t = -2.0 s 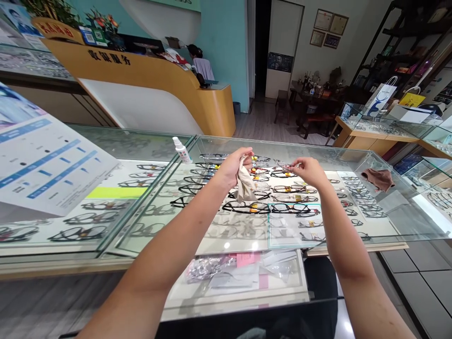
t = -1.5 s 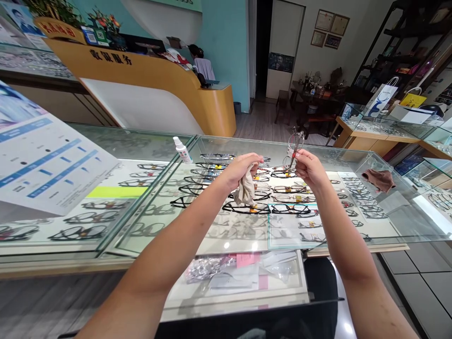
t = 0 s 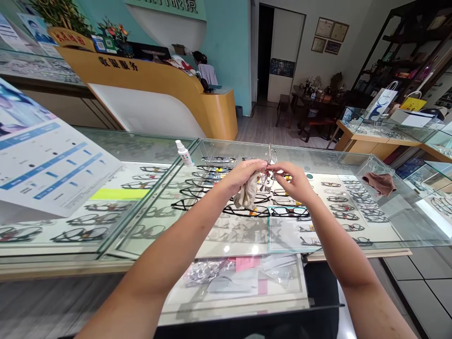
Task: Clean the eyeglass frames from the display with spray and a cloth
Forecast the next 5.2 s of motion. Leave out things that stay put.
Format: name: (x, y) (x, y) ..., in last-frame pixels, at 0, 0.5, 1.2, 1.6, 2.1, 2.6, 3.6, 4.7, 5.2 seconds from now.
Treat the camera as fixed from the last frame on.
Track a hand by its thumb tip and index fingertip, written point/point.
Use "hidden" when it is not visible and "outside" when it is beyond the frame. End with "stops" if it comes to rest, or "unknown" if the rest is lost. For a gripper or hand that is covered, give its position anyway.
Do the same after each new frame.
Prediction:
round thin-rimmed eyeglasses: (270, 167) (267, 167) (269, 167) (271, 168) (272, 170) (271, 171) (275, 175) (274, 168) (273, 162)
cream cleaning cloth: (246, 194) (247, 192) (247, 192) (247, 192) (247, 193) (247, 194) (249, 165) (251, 172) (248, 178)
left hand: (269, 163)/(266, 167) (270, 167)/(263, 166) (271, 168)/(265, 166) (272, 171)/(268, 168) (273, 170)/(269, 170) (273, 171)/(269, 172) (256, 155)/(260, 156) (269, 165)/(269, 166) (259, 157)/(256, 161)
right hand: (276, 175)/(265, 170) (280, 173)/(274, 165) (274, 177)/(279, 169) (273, 174)/(283, 168) (271, 175)/(285, 170) (270, 176)/(287, 171) (280, 181)/(286, 171) (271, 172)/(279, 175) (275, 168)/(281, 171)

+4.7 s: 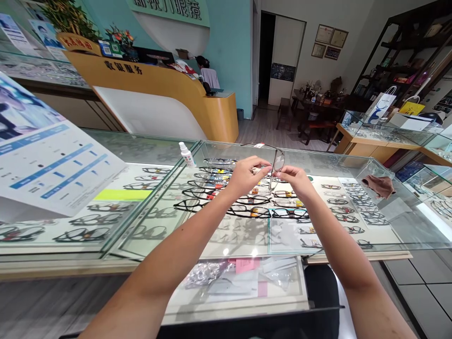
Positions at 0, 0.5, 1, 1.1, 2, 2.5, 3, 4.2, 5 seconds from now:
round thin-rimmed eyeglasses: (275, 170) (274, 164) (294, 162) (297, 158) (306, 156) (306, 156) (306, 156) (302, 157) (295, 143)
cream cleaning cloth: (254, 173) (250, 180) (249, 181) stops
small white spray bottle: (187, 155) (187, 155) (187, 155) (187, 155) (188, 146) (187, 152) (185, 144) (226, 146) (236, 140)
left hand: (270, 167)/(270, 168) (261, 159)/(258, 163) (257, 157)/(253, 159) (256, 156)/(252, 159) (193, 143)/(185, 134) (199, 146)/(181, 144) (197, 142)/(185, 140) (222, 125)/(229, 138) (223, 92)/(239, 140)
right hand: (273, 174)/(280, 177) (277, 170)/(282, 173) (289, 162)/(294, 166) (296, 158)/(297, 161) (313, 150)/(309, 156) (312, 151)/(309, 156) (310, 151)/(308, 155) (306, 153)/(306, 158) (300, 138)/(300, 144)

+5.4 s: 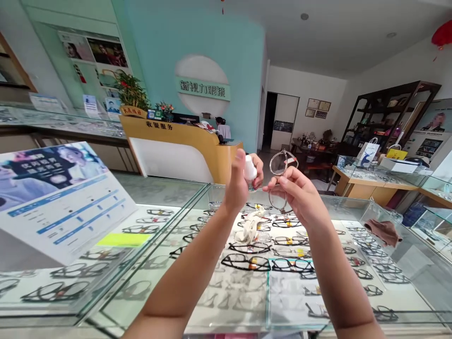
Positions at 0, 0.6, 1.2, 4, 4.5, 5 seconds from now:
round thin-rimmed eyeglasses: (279, 179) (285, 172) (293, 172) (302, 197) (307, 195) (308, 195)
small white spray bottle: (249, 169) (259, 168) (219, 162) (170, 222) stops
left hand: (244, 140)/(258, 173) (264, 157)/(262, 171) (216, 146)/(219, 155) unknown
right hand: (279, 174)/(286, 182) (285, 165)/(289, 176) (296, 160)/(292, 166) (300, 193)/(306, 200) (306, 191)/(311, 195) (308, 190)/(311, 193)

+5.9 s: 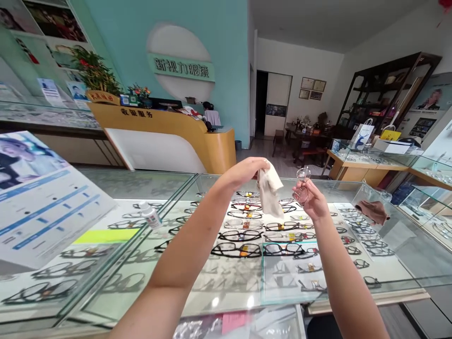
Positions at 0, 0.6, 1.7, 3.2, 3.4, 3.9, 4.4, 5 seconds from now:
round thin-rimmed eyeglasses: (302, 185) (313, 176) (288, 147) (285, 145) (284, 146) (285, 147) (283, 148) (288, 147)
cream cleaning cloth: (270, 191) (261, 190) (264, 181) (275, 184) (275, 178) (275, 186) stops
left hand: (269, 166)/(265, 170) (259, 144)/(270, 140) (280, 157)/(281, 157) (291, 161)/(291, 160) (296, 174)/(292, 165) (293, 164)/(291, 167) (297, 169)/(289, 167) (294, 167)/(287, 157)
right hand: (303, 182)/(303, 183) (316, 169)/(317, 171) (284, 141)/(288, 150) (288, 141)/(288, 156) (288, 142)/(288, 156) (291, 142)/(288, 157) (288, 143)/(287, 156) (291, 146)/(285, 156)

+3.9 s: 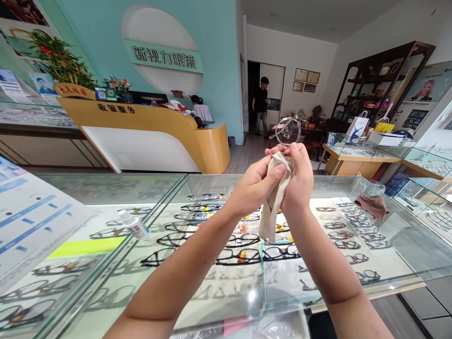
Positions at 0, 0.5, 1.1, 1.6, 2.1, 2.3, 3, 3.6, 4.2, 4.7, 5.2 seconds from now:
round thin-rimmed eyeglasses: (285, 145) (283, 147) (288, 145) (286, 143) (278, 144) (282, 143) (267, 143) (266, 163) (262, 168) (267, 163) (260, 165)
cream cleaning cloth: (275, 191) (275, 191) (273, 188) (275, 185) (263, 192) (270, 183) (263, 179) (247, 178) (249, 190) (261, 173) (250, 192)
left hand: (295, 166)/(291, 168) (300, 171)/(289, 168) (296, 168)/(287, 156) (287, 165)/(287, 166) (273, 147)/(276, 161) (285, 167)/(285, 163) (258, 138)/(267, 150) (259, 149)/(256, 144) (262, 146)/(253, 148) (270, 157)/(260, 140) (250, 132)/(249, 153)
right hand: (291, 139)/(288, 157) (289, 141)/(287, 155) (291, 144)/(285, 156) (290, 135)/(285, 153) (278, 137)/(274, 153) (286, 134)/(280, 151) (270, 139)/(274, 155) (261, 155)/(267, 169) (254, 163)/(268, 174) (266, 154)/(271, 169) (253, 165)/(258, 176)

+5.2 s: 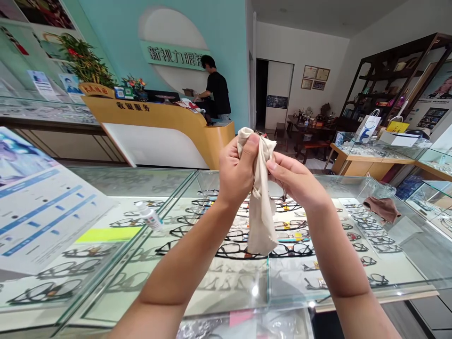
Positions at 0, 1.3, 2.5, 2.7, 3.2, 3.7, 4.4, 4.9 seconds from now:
round thin-rimmed eyeglasses: (271, 162) (276, 159) (290, 166) (290, 167) (268, 131) (273, 127) stops
cream cleaning cloth: (260, 188) (262, 170) (247, 173) (246, 166) (229, 155) stops
left hand: (262, 129)/(259, 150) (259, 135)/(265, 145) (284, 173)/(271, 132) (285, 172)/(273, 134) (257, 142)/(236, 118) (263, 144)/(241, 116) (262, 144)/(247, 119) (262, 143)/(248, 120)
right hand: (265, 162)/(268, 173) (271, 161)/(269, 162) (286, 152)/(296, 169) (286, 154)/(297, 174) (292, 154)/(304, 131) (301, 144)/(309, 125) (301, 142)/(307, 118) (300, 142)/(307, 118)

